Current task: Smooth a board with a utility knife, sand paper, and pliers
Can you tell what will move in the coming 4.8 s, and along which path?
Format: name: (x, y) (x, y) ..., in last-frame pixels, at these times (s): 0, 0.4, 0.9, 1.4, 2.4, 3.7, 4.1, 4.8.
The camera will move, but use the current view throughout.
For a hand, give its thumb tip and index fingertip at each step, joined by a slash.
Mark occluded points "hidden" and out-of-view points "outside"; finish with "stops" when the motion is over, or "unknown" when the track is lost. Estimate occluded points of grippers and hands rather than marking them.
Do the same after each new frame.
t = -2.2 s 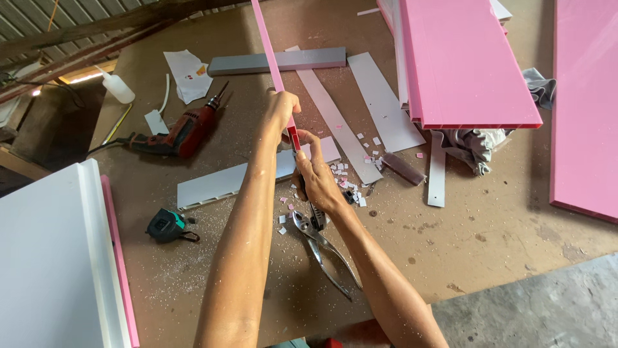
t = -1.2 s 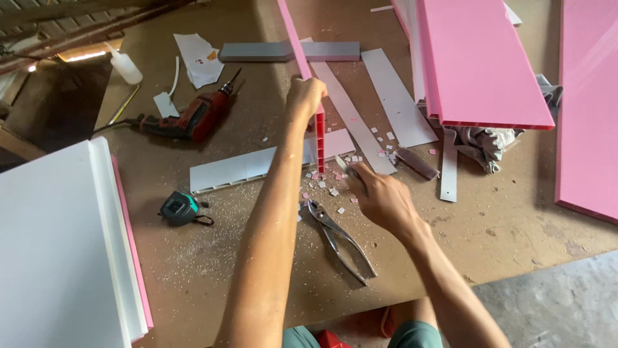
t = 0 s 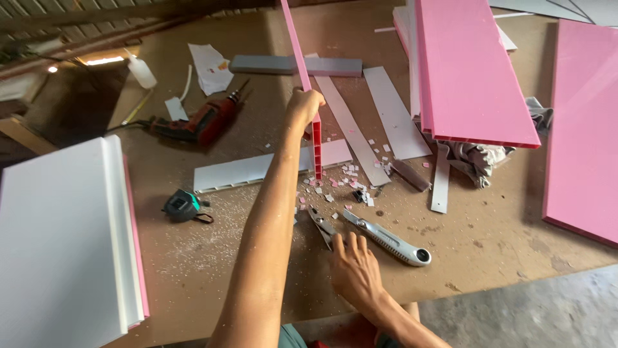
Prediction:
dark brown sandpaper block: (410, 175) (410, 175) (410, 175) (388, 171) (318, 150) (321, 149) (319, 149) (323, 152)
right hand: (329, 256)/(336, 238) (348, 232)/(357, 214) (375, 200)/(380, 182) (380, 185)/(392, 169) (312, 154)/(314, 143) (320, 155)/(316, 145) (320, 153)/(315, 144) (321, 157)/(322, 148)

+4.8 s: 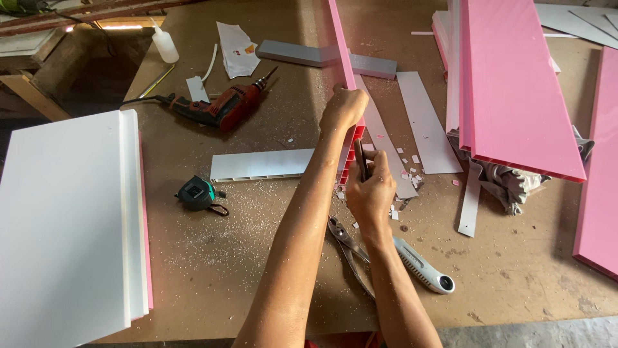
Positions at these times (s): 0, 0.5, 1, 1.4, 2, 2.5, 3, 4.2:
dark brown sandpaper block: (361, 160) (360, 155) (360, 156) (365, 155) (369, 156) (387, 159) (361, 156) (427, 216)
left hand: (359, 106)/(342, 94) (361, 106)/(343, 94) (361, 102)/(345, 93) (365, 103)/(348, 95) (366, 101)/(350, 92) (368, 103)/(352, 92) (363, 100)/(350, 92) (347, 128)/(333, 105)
right hand: (358, 165)/(361, 155) (358, 157)/(361, 148) (361, 158)/(360, 150) (364, 159)/(365, 149) (367, 159)/(367, 148) (381, 159)/(386, 153) (363, 152)/(366, 152) (367, 184)/(364, 188)

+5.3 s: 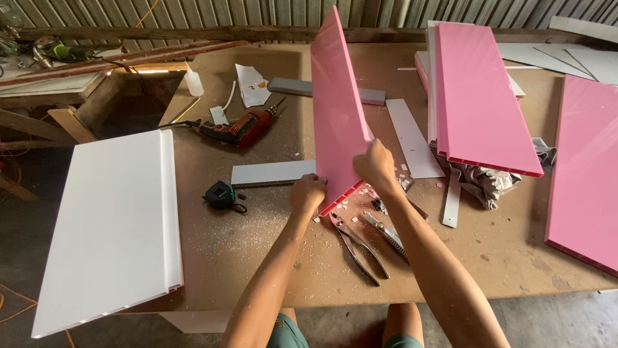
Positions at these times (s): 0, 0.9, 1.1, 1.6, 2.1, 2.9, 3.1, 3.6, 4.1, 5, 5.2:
pink hollow plastic board: (339, 116) (336, 103) (338, 101) (336, 102) (334, 102) (332, 103) (332, 103) (333, 103) (333, 101) (335, 98) (336, 96)
metal slip-joint pliers: (356, 246) (356, 246) (356, 246) (384, 215) (377, 207) (370, 200) (370, 199) (373, 198) (361, 200) stops
left hand: (328, 181)/(325, 183) (352, 128)/(343, 119) (352, 133)/(340, 116) (350, 130)/(340, 116) (357, 130)/(338, 115) stops
right hand: (356, 163)/(364, 153) (340, 260)/(359, 236) (357, 257)/(362, 251) (381, 228)/(368, 226) (370, 213)/(367, 220) (362, 205)/(363, 229) (362, 203)/(364, 226) (366, 201)/(369, 224) (358, 211)/(354, 224) (359, 211)/(357, 217) (354, 213)/(356, 218)

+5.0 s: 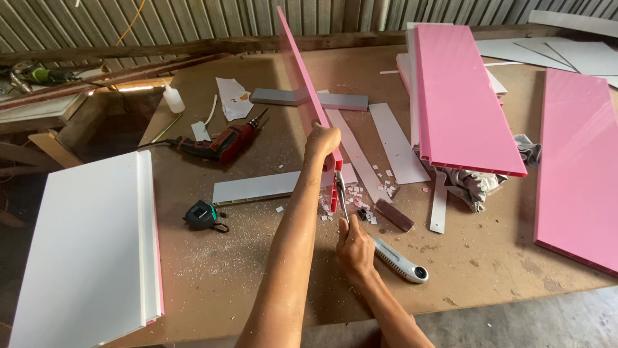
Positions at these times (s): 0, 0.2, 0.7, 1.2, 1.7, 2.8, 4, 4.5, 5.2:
silver and black utility knife: (394, 259) (394, 259) (394, 259) (394, 259) (376, 250) (352, 212) (347, 214) (346, 210) (343, 209)
metal slip-joint pliers: (344, 210) (343, 211) (334, 248) (335, 260) stops
right hand: (343, 222)/(342, 228) (339, 224)/(341, 228) (326, 263)/(339, 258) (360, 252)/(378, 236) (372, 236)/(371, 209) (346, 182)/(343, 169) (343, 184)/(342, 168) (346, 185)/(346, 169) (345, 190)/(340, 170)

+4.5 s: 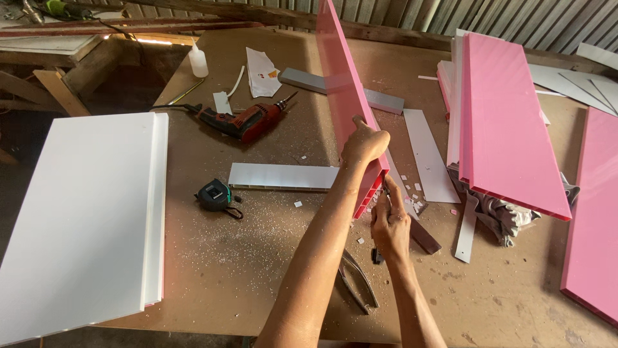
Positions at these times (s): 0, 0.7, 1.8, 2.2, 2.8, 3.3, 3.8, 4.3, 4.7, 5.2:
pink hollow plastic board: (349, 102) (350, 101) (353, 102) (364, 105) (363, 106) (358, 103) (356, 107) (368, 106) (365, 105) (373, 107)
left hand: (379, 142)/(354, 120) (373, 141)/(352, 122) (375, 143)/(352, 122) (380, 156)/(359, 127) (375, 157)/(355, 138) (373, 155)/(350, 131) (368, 151)/(349, 132) (382, 152)/(361, 130) (377, 150)/(359, 129) (387, 153)/(363, 126)
right hand: (384, 194)/(385, 177) (383, 201)/(380, 177) (382, 196)/(376, 176) (390, 192)/(376, 178) (380, 200)/(377, 175) (382, 200)/(377, 174) (367, 202)/(375, 176) (375, 201)/(376, 176) (380, 199)/(378, 172) (382, 199)/(380, 173)

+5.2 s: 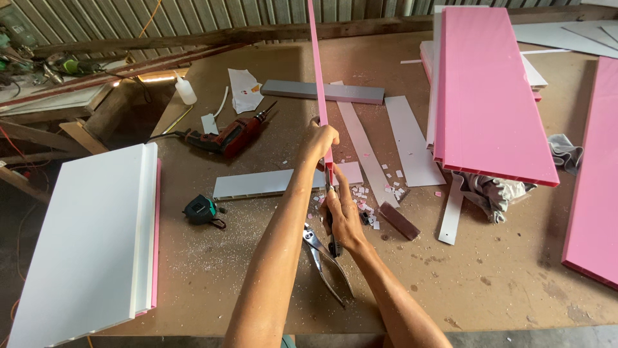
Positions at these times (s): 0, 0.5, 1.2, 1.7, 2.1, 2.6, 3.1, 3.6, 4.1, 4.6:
pink hollow plastic board: (322, 104) (320, 107) (316, 104) (310, 104) (310, 105) (304, 107) (303, 107) stops
silver and black utility knife: (331, 217) (331, 218) (338, 208) (342, 219) (336, 220) (345, 225) (341, 225) (337, 223) (331, 218) (330, 217)
left hand: (340, 146)/(321, 124) (337, 146)/(317, 122) (336, 143)/(322, 125) (339, 134)/(332, 126) (341, 134)/(331, 127) (337, 135)/(324, 125) (335, 135)/(322, 125) (333, 137)/(320, 126) (329, 137)/(320, 127) (327, 136)/(321, 126)

